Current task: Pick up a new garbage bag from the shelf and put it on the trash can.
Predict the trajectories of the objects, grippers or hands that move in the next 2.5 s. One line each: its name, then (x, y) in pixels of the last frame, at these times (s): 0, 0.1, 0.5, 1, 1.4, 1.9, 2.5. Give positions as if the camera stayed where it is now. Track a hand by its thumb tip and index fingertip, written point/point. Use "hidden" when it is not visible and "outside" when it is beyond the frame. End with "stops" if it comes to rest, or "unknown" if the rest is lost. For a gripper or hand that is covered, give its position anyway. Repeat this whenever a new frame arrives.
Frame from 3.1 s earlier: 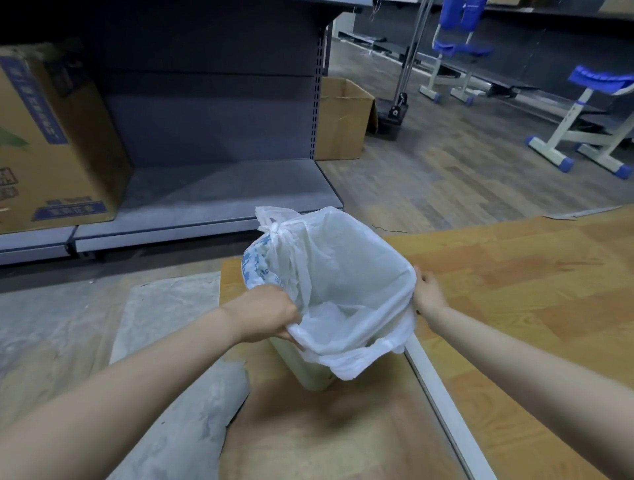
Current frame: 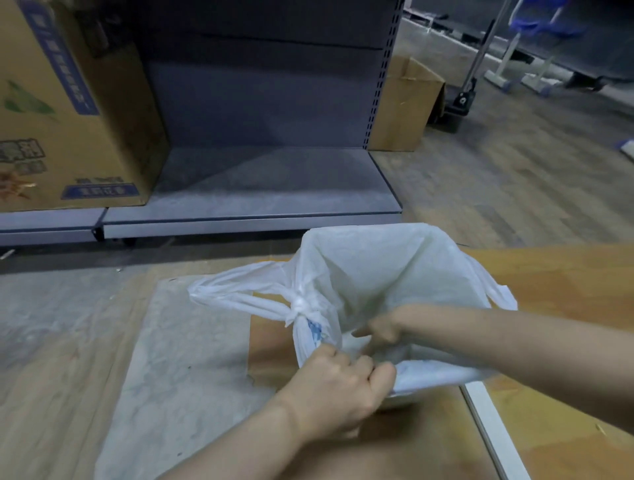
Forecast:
white plastic garbage bag: (381, 292) (386, 293) (390, 274) (387, 252) (388, 256) stops
pale green trash can: (398, 396) (399, 401) (384, 372) (380, 345) (380, 352) (385, 346) (385, 349)
left hand: (354, 394)/(364, 381) (356, 390)/(368, 374) (343, 369)/(365, 338) (374, 305)/(363, 296) (372, 328)/(350, 299) (361, 304)/(336, 254) (366, 299)/(328, 240)

